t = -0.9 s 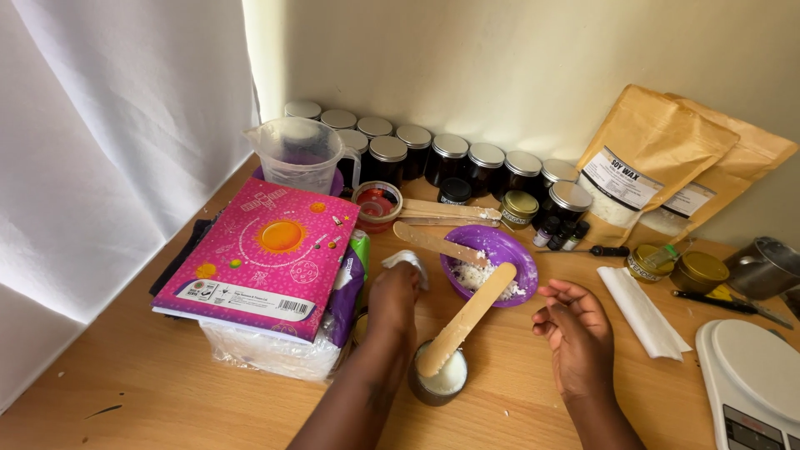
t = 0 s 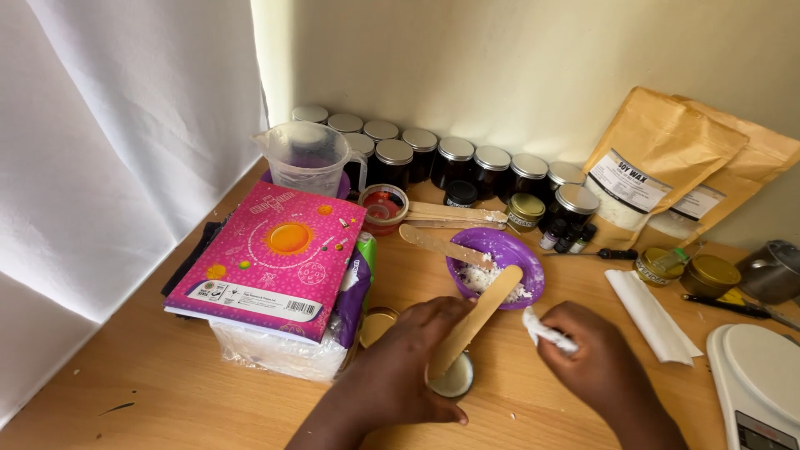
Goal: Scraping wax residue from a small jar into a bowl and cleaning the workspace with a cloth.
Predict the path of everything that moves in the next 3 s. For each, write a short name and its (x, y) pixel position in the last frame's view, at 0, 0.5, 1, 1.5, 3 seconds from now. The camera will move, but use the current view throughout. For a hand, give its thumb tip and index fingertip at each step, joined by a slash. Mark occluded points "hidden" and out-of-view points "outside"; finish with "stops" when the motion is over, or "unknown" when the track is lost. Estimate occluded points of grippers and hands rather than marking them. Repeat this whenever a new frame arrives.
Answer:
crumpled white cloth: (545, 333) (474, 333) (481, 336) (496, 362) (630, 399)
small jar with white wax: (451, 375) (447, 361) (447, 350) stops
wide wooden stick: (475, 320) (475, 307) stops
left hand: (461, 425)/(472, 303) (453, 384)/(464, 296) (454, 389)/(459, 297) (449, 386)/(445, 298) (463, 401)/(436, 284)
right hand: (543, 340)/(538, 332) (485, 343)/(461, 322) (493, 359)/(466, 359) (520, 382)/(486, 378) (624, 395)/(615, 380)

